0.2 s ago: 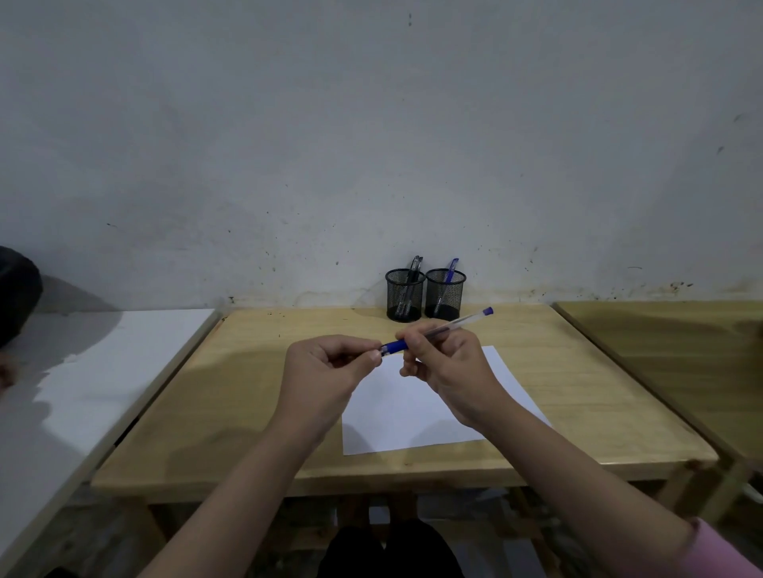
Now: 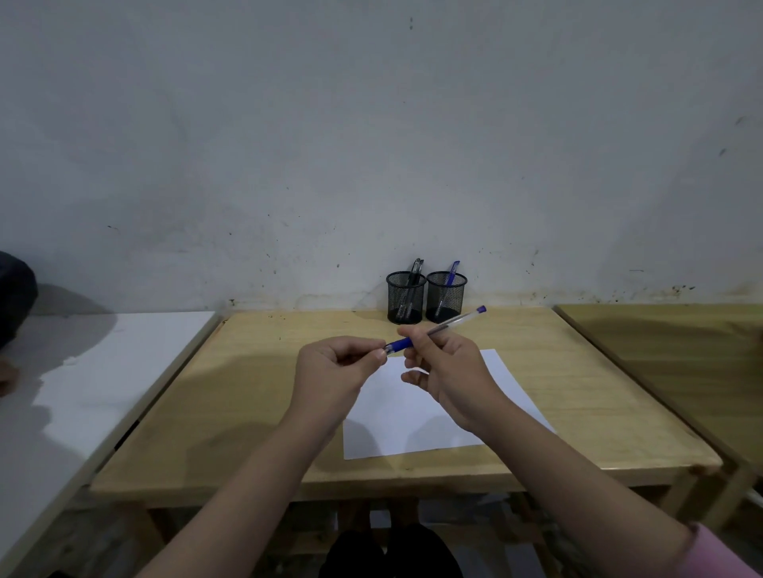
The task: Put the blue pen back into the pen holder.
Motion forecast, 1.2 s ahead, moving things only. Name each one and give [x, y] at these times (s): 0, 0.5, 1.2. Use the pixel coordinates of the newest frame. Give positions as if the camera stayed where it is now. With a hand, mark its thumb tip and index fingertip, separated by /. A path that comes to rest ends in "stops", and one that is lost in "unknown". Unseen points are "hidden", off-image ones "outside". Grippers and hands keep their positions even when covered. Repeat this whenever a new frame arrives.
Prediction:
blue capped ballpoint pen: [435, 329] [405, 340] [469, 245]
left hand: [384, 352]/[387, 342] [399, 338]/[398, 322] [447, 302]/[436, 270]
right hand: [408, 329]/[396, 338] [413, 350]/[415, 346] [469, 244]/[477, 223]

